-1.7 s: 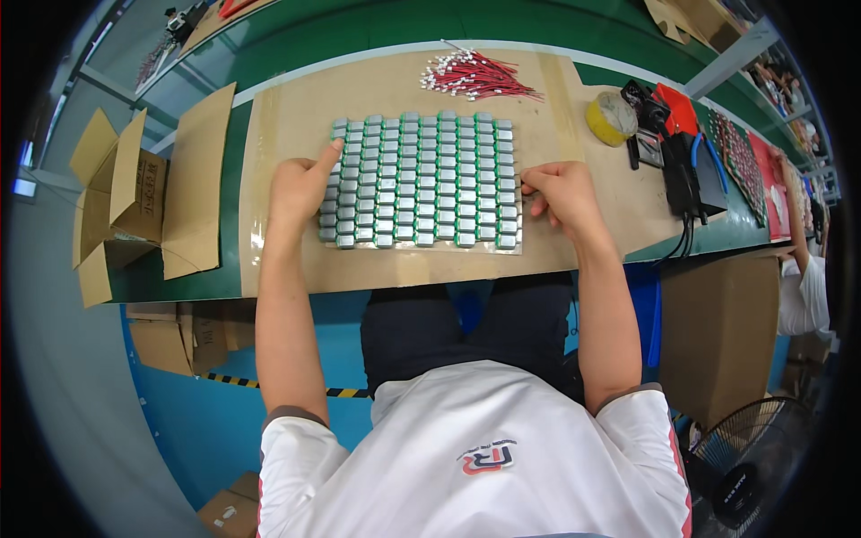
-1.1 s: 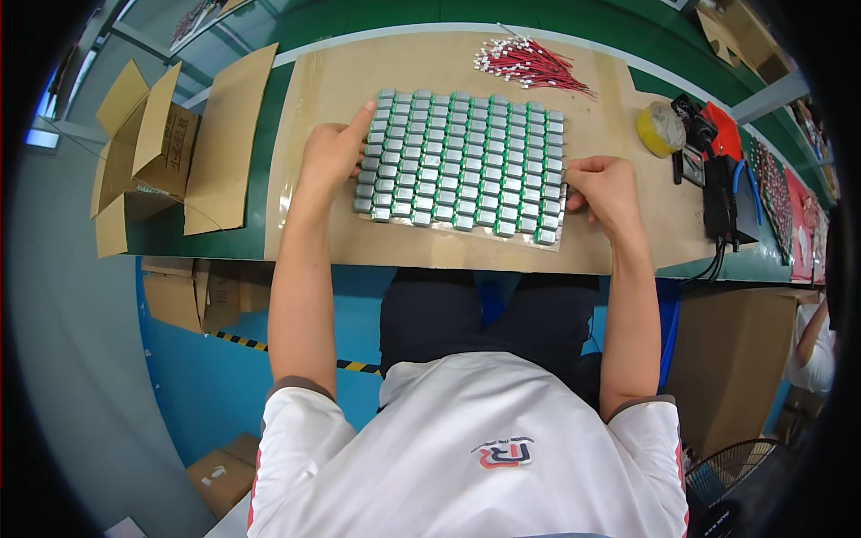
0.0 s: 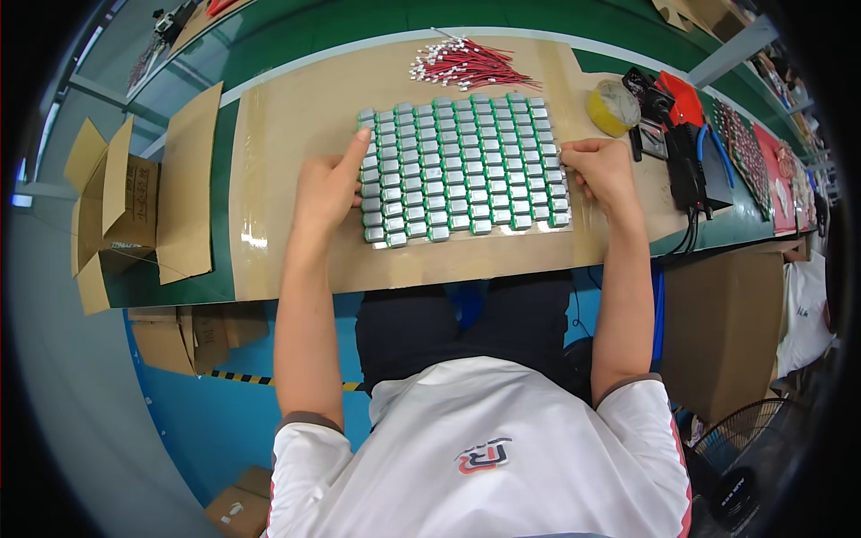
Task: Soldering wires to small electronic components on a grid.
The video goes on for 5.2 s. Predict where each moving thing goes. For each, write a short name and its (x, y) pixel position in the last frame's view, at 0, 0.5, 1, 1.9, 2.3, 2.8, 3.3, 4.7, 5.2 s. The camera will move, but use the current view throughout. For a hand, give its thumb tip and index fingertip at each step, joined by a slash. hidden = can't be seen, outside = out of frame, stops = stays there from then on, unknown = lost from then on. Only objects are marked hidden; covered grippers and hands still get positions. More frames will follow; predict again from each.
thin silver solder wire: hidden hidden hidden (357, 286) (323, 417) (374, 402) (422, 343) hidden (306, 207)
left hand: (365, 130)/(360, 181) (360, 140)/(354, 151) (390, 142)/(382, 114) (264, 279)/(272, 283) (197, 396)/(235, 409) (167, 323)/(176, 316) (330, 358)/(336, 360) (368, 230)/(376, 236) (329, 103)/(336, 101)
right hand: (563, 153)/(564, 152) (578, 154)/(577, 151) (553, 167)/(543, 152) (513, 300)/(506, 291) (387, 421)/(366, 405) (677, 388)/(660, 391) (563, 351)/(563, 349) (634, 215)/(622, 206) (691, 155)/(685, 151)

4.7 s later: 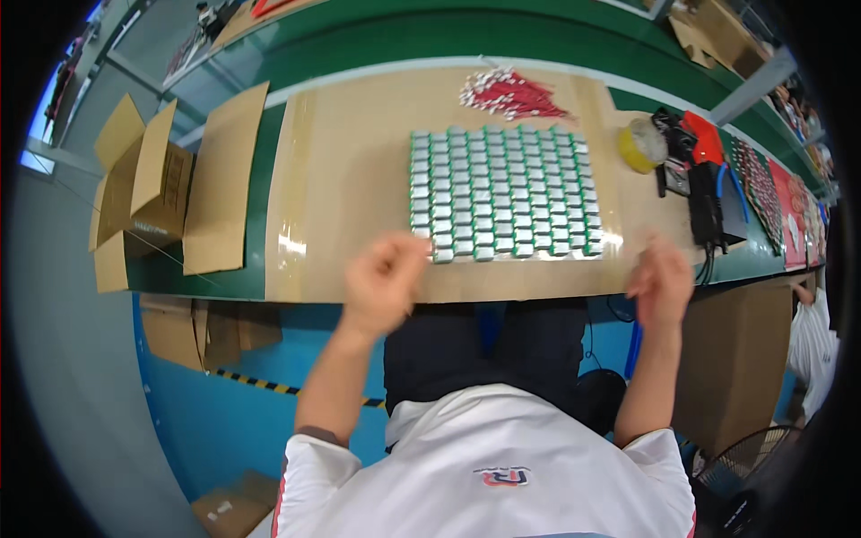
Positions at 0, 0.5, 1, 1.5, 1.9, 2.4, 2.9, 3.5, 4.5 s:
thin silver solder wire: hidden (355, 215) hidden hidden hidden hidden hidden (463, 47) (478, 53)
black soldering iron: (708, 202) (708, 197) (702, 197) (592, 198) (580, 206) (583, 207) (650, 177) (614, 80) (608, 95)
left hand: (420, 244)/(425, 250) (385, 116)/(388, 115) (389, 155)/(382, 161) (422, 173)/(399, 152) (420, 177)/(397, 153) (423, 177)/(399, 154) (396, 134)/(384, 133) (453, 54)/(453, 51) (469, 59)/(471, 46)
right hand: (652, 246)/(642, 236) (705, 191)/(700, 187) (714, 215)/(714, 206) (582, 248)/(587, 231) (577, 253)/(576, 237) (574, 254)/(576, 237) (656, 209)/(659, 178) (615, 89)/(620, 80) (625, 97)/(606, 88)

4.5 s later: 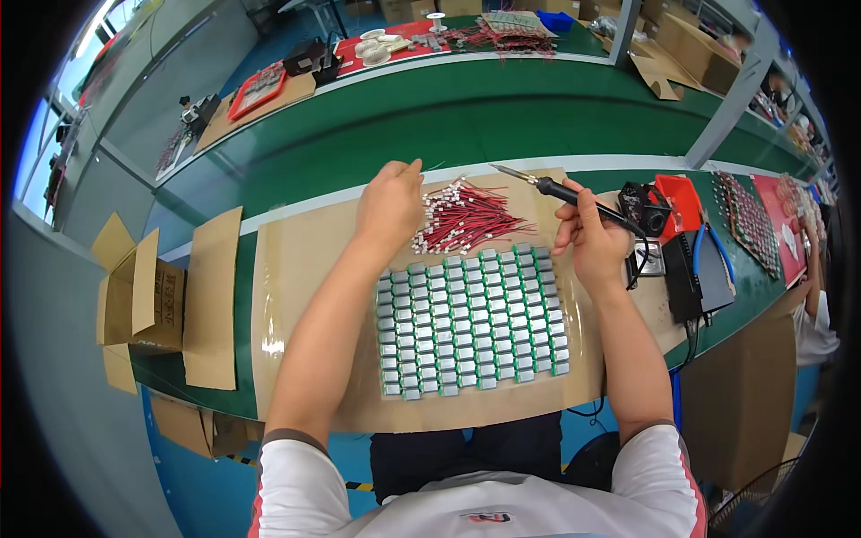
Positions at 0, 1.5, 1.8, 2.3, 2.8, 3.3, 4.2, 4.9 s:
thin silver solder wire: (430, 169) (427, 237) (426, 237) (428, 238) hidden hidden (335, 323) (331, 335)
black soldering iron: (568, 195) (525, 238) (524, 237) (525, 238) (530, 239) (635, 280) (479, 220) (452, 257)
left hand: (422, 179)/(422, 162) (417, 246)/(414, 248) (417, 246)/(415, 247) (419, 246)/(416, 248) (414, 242)/(411, 242) (376, 224)/(372, 232) (354, 249)/(353, 253) (360, 264)/(356, 268)
right hand: (586, 194)/(566, 184) (540, 233)/(522, 224) (542, 227)/(520, 224) (543, 227)/(520, 226) (538, 227)/(519, 225) (626, 286)/(632, 267) (494, 210)/(479, 202) (461, 256)/(447, 242)

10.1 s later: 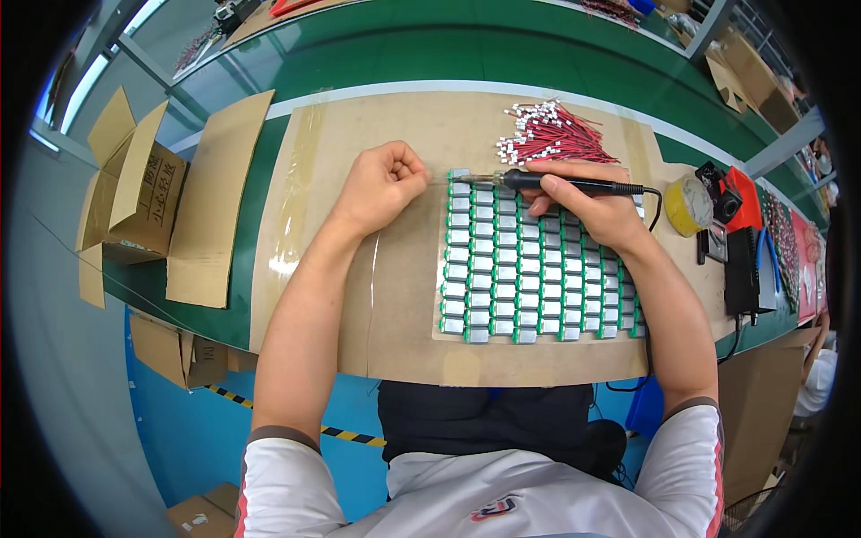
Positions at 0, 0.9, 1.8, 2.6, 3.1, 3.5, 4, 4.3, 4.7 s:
thin silver solder wire: (374, 261) (379, 259) (370, 265) (369, 267) (366, 272) (374, 292) (374, 296) (378, 298) (365, 273)
black soldering iron: (545, 182) (543, 181) (544, 184) (544, 183) (550, 176) (613, 146) (622, 145) (622, 148) (599, 160)
left hand: (424, 179)/(418, 180) (429, 177)/(421, 180) (424, 182)/(419, 185) (430, 183)/(424, 186) (424, 174)/(418, 175) (445, 207)/(444, 204) (446, 210)/(450, 205) (459, 210)/(465, 200) (405, 162)/(395, 168)
right hand: (547, 182)/(530, 169) (548, 181)/(531, 166) (548, 182)/(531, 169) (547, 182)/(531, 169) (554, 177)/(536, 161) (618, 148)/(600, 125) (626, 148)/(612, 124) (623, 147)/(608, 124) (607, 159)/(585, 137)

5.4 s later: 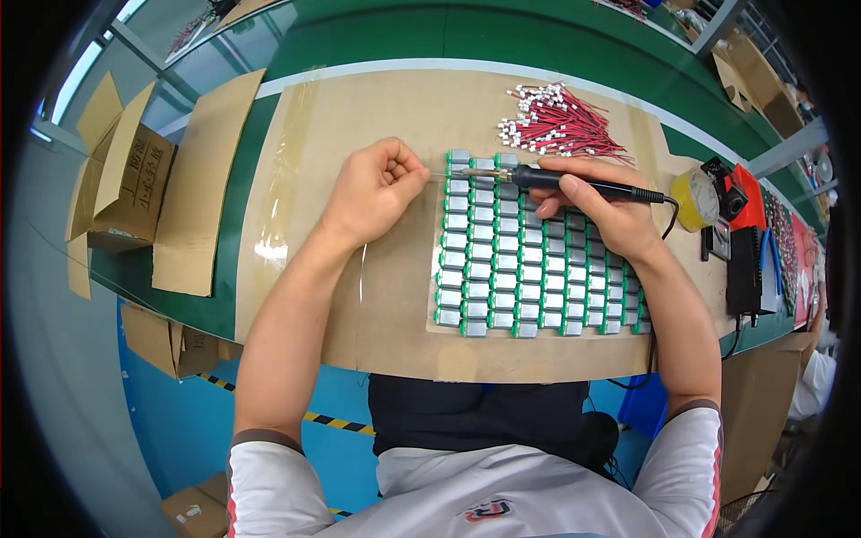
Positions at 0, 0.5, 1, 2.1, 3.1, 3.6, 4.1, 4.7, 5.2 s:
thin silver solder wire: (363, 266) (362, 268) (360, 269) (354, 284) (357, 284) (364, 275) stops
left hand: (424, 171)/(415, 177) (424, 171)/(416, 176) (426, 172)/(417, 176) (432, 195)/(433, 184) (410, 174)/(405, 174) (418, 177)/(413, 183) (421, 182)/(415, 186) (425, 180)/(418, 185) (423, 172)/(415, 173)
right hand: (562, 183)/(543, 164) (560, 185)/(539, 166) (557, 185)/(538, 168) (566, 179)/(545, 159) (580, 184)/(558, 158) (562, 189)/(541, 167) stops

